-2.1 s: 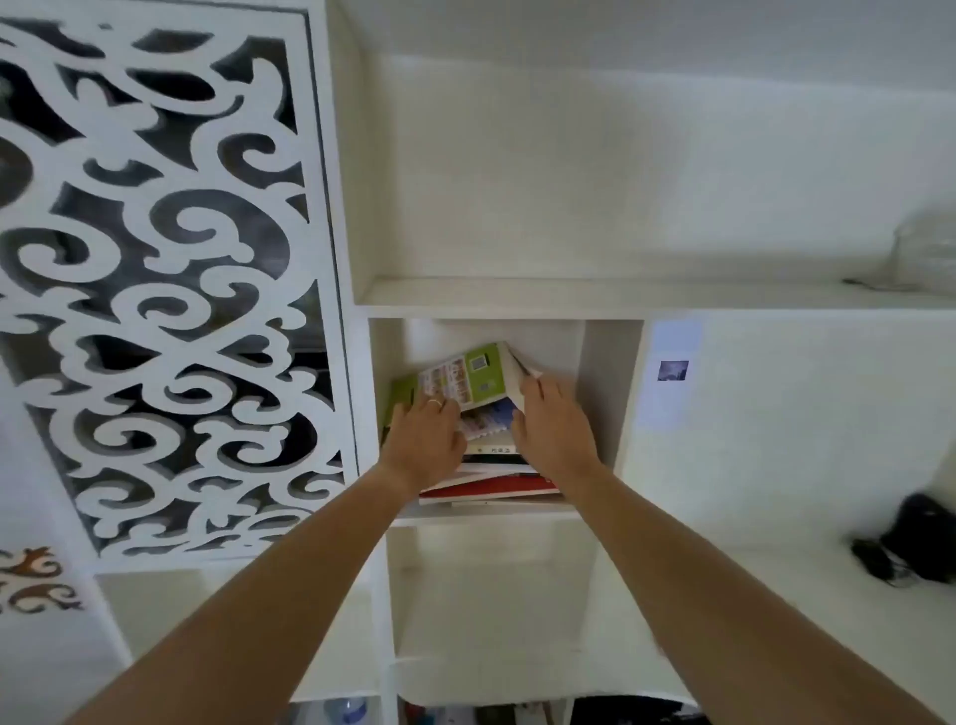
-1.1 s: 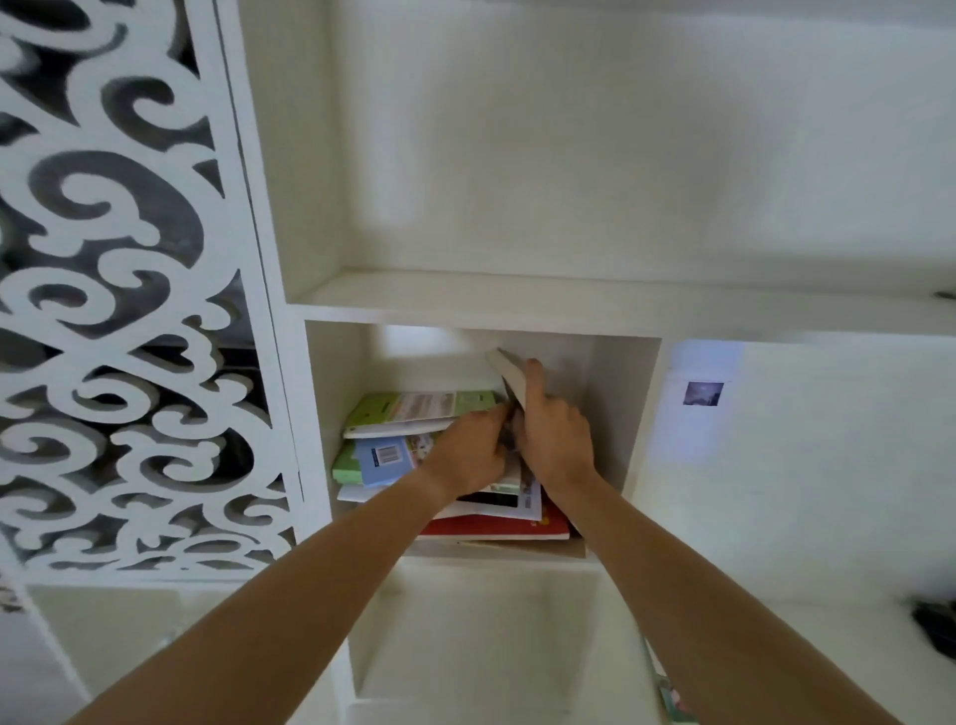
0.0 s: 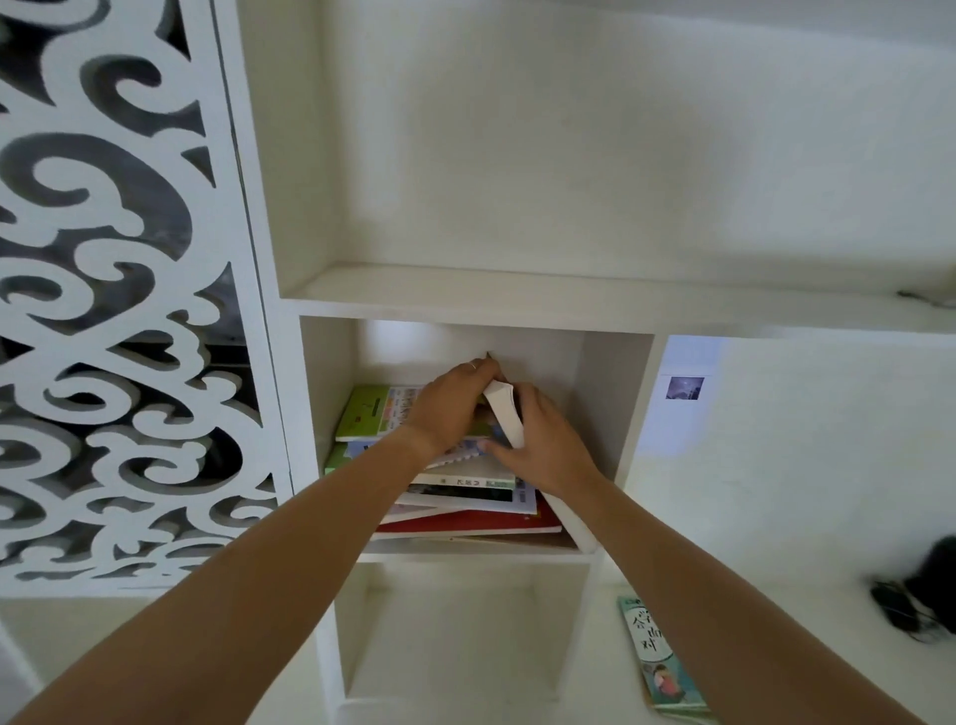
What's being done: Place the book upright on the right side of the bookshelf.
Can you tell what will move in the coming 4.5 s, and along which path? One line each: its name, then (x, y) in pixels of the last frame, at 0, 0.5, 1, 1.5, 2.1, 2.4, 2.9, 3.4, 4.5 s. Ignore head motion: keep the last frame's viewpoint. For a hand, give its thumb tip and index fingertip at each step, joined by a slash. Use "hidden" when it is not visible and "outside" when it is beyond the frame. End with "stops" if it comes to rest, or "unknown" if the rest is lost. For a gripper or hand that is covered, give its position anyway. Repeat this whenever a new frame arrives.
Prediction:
thick brown and white book: (515, 428) (514, 413) (485, 401) (534, 467) (512, 414) (574, 410) (576, 407) (518, 399) (496, 396)
left hand: (495, 403)/(504, 385) (460, 426)/(448, 375) (466, 428)/(463, 386) (481, 406)/(481, 399) (492, 342)/(500, 381) (586, 427)/(577, 392) (579, 443)/(575, 381) (525, 432)/(527, 420) (489, 420)/(485, 404)
right hand: (480, 441)/(504, 394) (509, 441)/(524, 410) (505, 420)/(519, 380) (568, 359)/(585, 342) (502, 449)/(516, 409) (565, 475)/(585, 459) (579, 467)/(576, 472) (543, 446)/(556, 431) (554, 380)/(521, 388)

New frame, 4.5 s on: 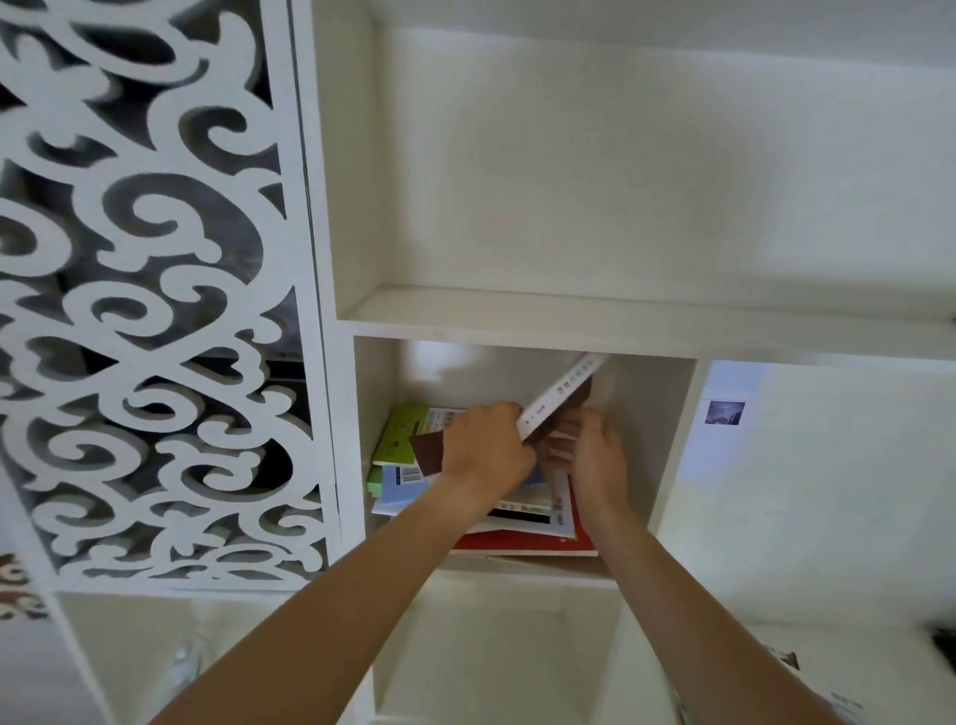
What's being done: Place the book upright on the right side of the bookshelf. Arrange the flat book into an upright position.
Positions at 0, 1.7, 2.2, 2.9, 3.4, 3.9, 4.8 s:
thick brown and white book: (535, 416) (597, 421) (614, 430) (610, 421) (632, 436) stops
stack of books with green top cover: (411, 463) (411, 463) (411, 463) (411, 463) (465, 455) (467, 456) (471, 447)
right hand: (594, 401)/(560, 408) (566, 447)/(616, 406) (619, 457)/(635, 444) (624, 429)/(632, 420) (538, 455)/(533, 436) (585, 460)/(577, 490) (560, 450)/(554, 467)

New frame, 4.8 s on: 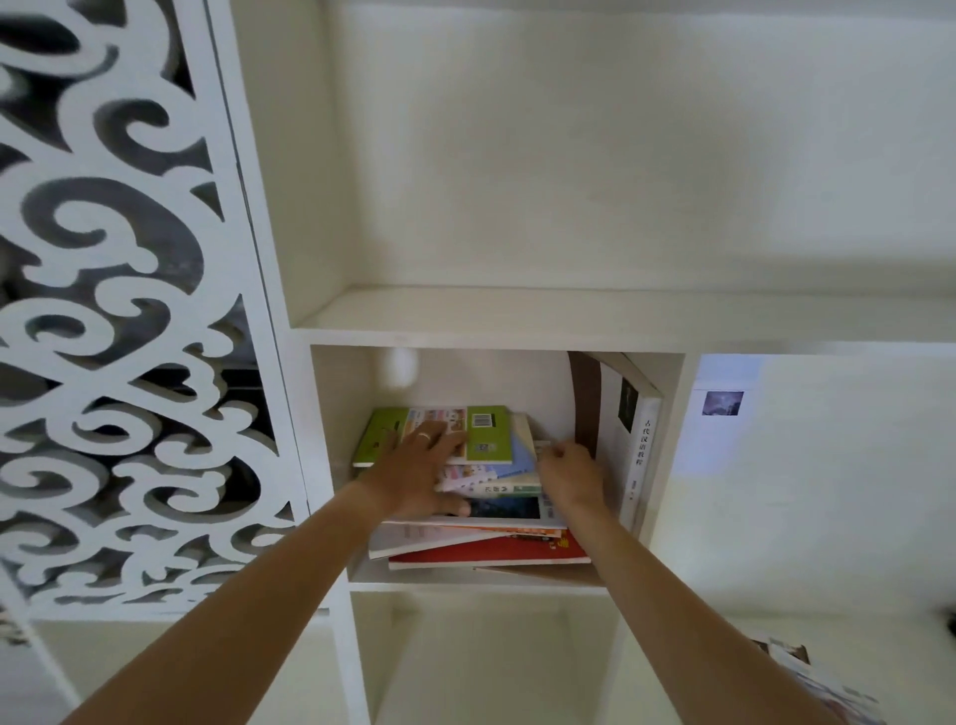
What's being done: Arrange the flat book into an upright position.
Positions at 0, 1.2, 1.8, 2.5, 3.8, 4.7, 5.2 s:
stack of books with green top cover: (448, 456) (385, 398) (429, 428) (447, 457) (449, 455) (409, 409) (392, 415)
left hand: (471, 501)/(465, 430) (406, 394)/(385, 387) (451, 439)/(423, 399) (488, 557)/(512, 445) (504, 494)/(463, 408) (449, 447)/(381, 429) (438, 442)/(356, 421)
right hand: (547, 453)/(541, 471) (529, 463)/(549, 474) (424, 534)/(435, 476) (554, 451)/(576, 461) (556, 425)/(522, 444) (385, 419)/(439, 362) (419, 471)/(428, 423)

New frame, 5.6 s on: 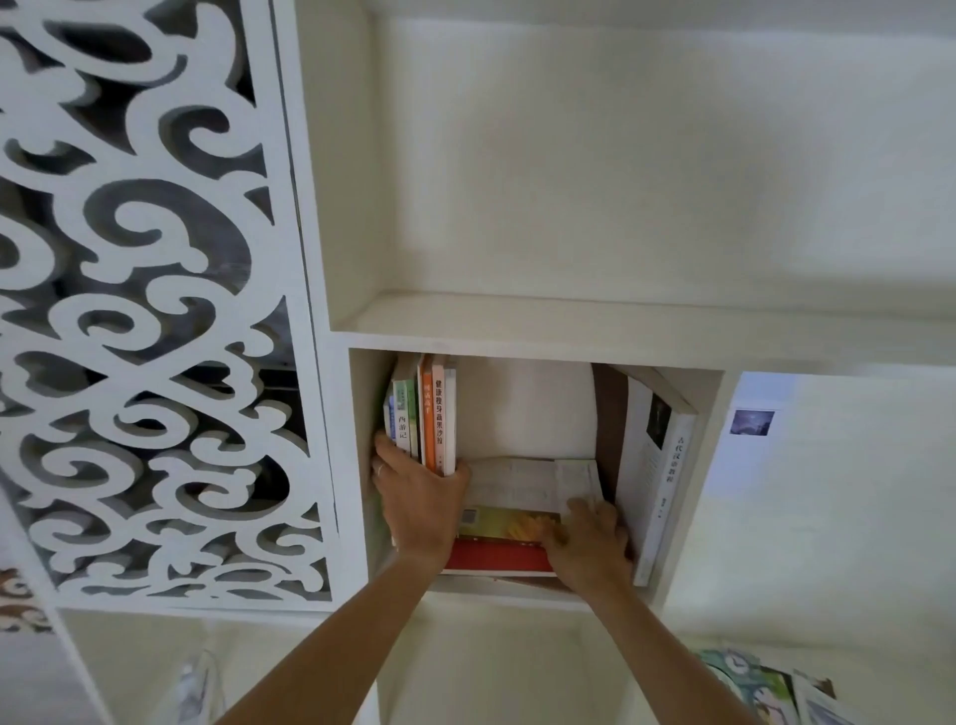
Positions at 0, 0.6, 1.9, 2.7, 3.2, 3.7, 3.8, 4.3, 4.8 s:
stack of books with green top cover: (423, 422) (409, 443) (406, 474) stops
thin red book: (500, 556) (512, 563) (501, 432) (453, 418) (450, 407) (470, 460) stops
olive-yellow book: (523, 501) (529, 504) (486, 407) (461, 382) (450, 371) (471, 418) (472, 433) (489, 453) (489, 453)
pink book: hidden hidden (575, 518) (575, 518) (575, 518) (547, 518) stops
left hand: (467, 459)/(388, 423) (449, 478)/(469, 427) (514, 492)/(478, 453) (484, 506)/(460, 451) (477, 480)/(453, 446) (486, 490)/(504, 439) (494, 498)/(493, 455) (535, 601)/(549, 519) (529, 595)/(548, 525)
right hand: (546, 520)/(568, 507) (534, 525)/(585, 502) (464, 451)/(506, 399) (449, 464)/(464, 394) (456, 456)/(470, 402) (560, 539)/(570, 513) (555, 573)/(563, 527) (592, 513)/(589, 494) (602, 491)/(604, 477)

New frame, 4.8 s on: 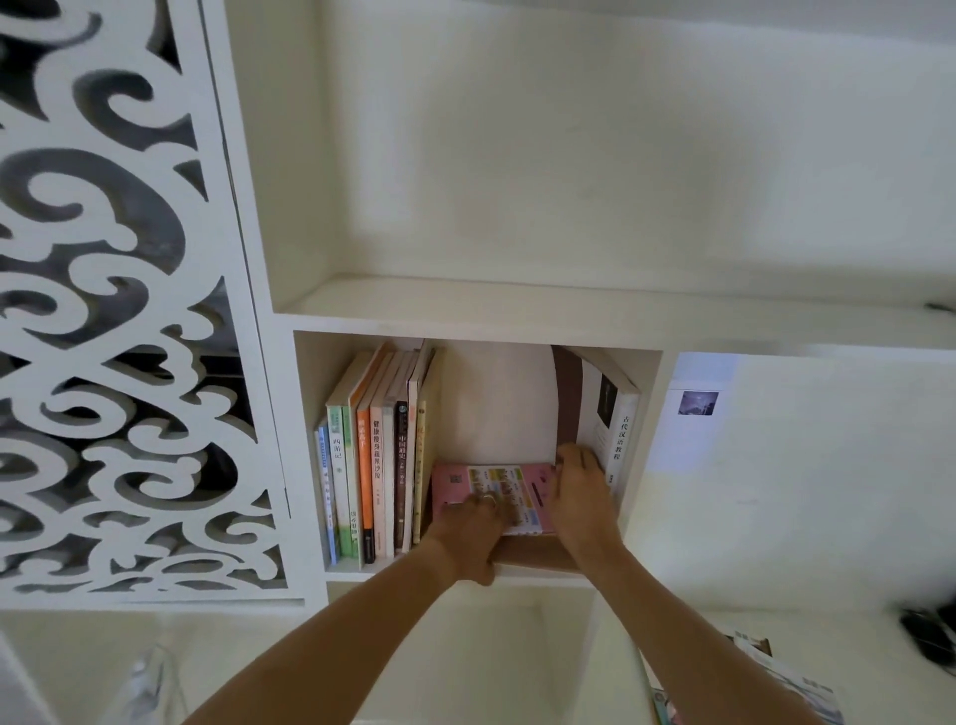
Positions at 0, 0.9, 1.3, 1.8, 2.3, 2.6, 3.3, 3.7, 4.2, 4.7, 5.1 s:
thick brown and white book: (600, 426) (589, 414) (551, 421) (572, 421) (586, 424) (553, 423) (540, 425) (553, 456) (481, 459) (465, 458) (463, 444)
olive-yellow book: (426, 441) (426, 441) (426, 441) (426, 441) (483, 467) (476, 473) (467, 477) (398, 433) (400, 425) (396, 432) (391, 433)
pink book: (497, 498) (490, 488) (500, 491) (524, 496) (530, 501) (519, 510) (508, 485) (424, 423) (420, 436) (411, 452) (398, 448)
thin brown notebook: (526, 552) (515, 544) (526, 543) (533, 525) (540, 521) (529, 533) (519, 499) (453, 417) (448, 440) (442, 452) (437, 444)
left hand: (484, 573)/(504, 506) (485, 577)/(511, 513) (483, 573)/(511, 512) (503, 533)/(501, 509) (486, 563)/(491, 521) (503, 515)/(512, 488) (503, 498)/(506, 469) (461, 458)/(443, 447) (461, 489)/(452, 504) (455, 498)/(435, 502) (443, 499)/(431, 501)
right hand: (554, 471)/(557, 457) (549, 453)/(605, 406) (548, 450)/(560, 452) (558, 437)/(578, 420) (578, 438)/(607, 386) (548, 445)/(567, 400) (541, 465)/(569, 402) (539, 478)/(557, 470) (472, 535)/(467, 450) (454, 547)/(479, 439) (443, 540)/(456, 465)

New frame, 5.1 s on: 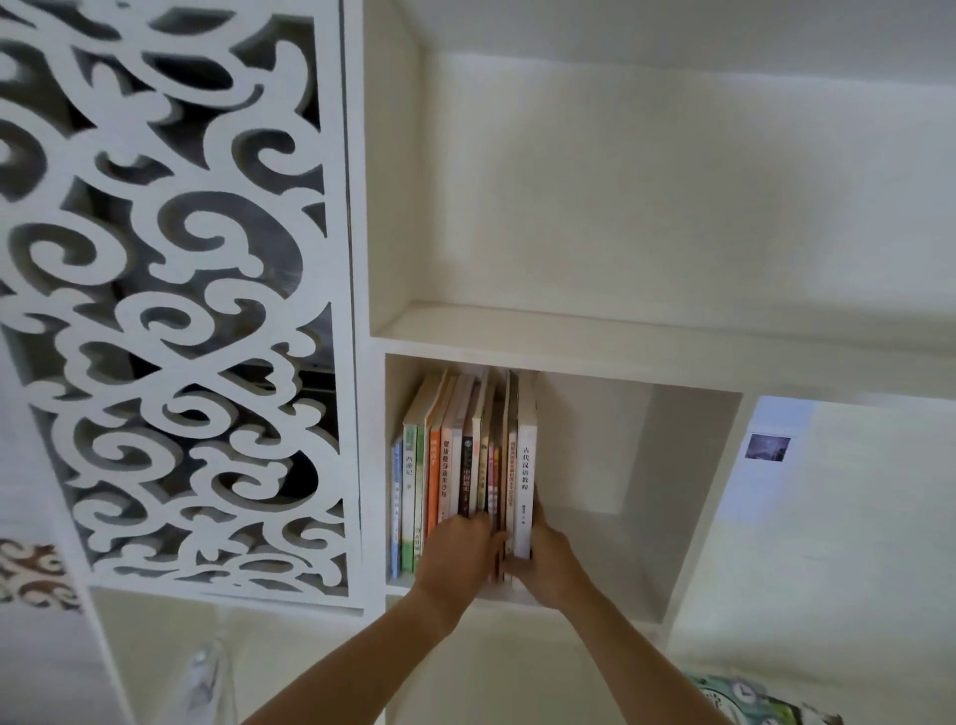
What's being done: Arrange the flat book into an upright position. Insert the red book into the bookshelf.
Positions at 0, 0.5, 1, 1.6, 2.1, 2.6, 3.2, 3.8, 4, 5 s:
thick brown and white book: (524, 471) (525, 477) (523, 477) (523, 467) (527, 467) (534, 459) (534, 465) (535, 439) (535, 439) (579, 477)
thin red book: (476, 456) (476, 456) (476, 456) (476, 452) (480, 461) (482, 483) (492, 557) (523, 598) (529, 600) (492, 504)
pink book: (494, 471) (481, 483) (481, 483) (481, 483) (481, 483) (481, 483) (481, 483) (481, 483) (481, 483) (527, 503)
thin brown notebook: (509, 466) (509, 466) (509, 466) (509, 466) (509, 466) (517, 459) (520, 433) (519, 426) (519, 426) (562, 438)
left hand: (505, 524)/(492, 524) (487, 468)/(456, 414) (484, 468)/(457, 422) (480, 428)/(471, 432) (488, 462)/(487, 456) (489, 536)/(480, 508) (503, 628)/(498, 544) (540, 687)/(550, 629) (551, 690)/(561, 630) (499, 518)/(508, 507)
right hand: (500, 565)/(515, 490) (477, 507)/(540, 424) (484, 485)/(505, 410) (485, 481)/(501, 414) (499, 478)/(510, 412) (540, 457)/(532, 445) (554, 449)/(517, 488) (504, 455)/(520, 505) (505, 490)/(530, 507) (557, 465)/(597, 447)

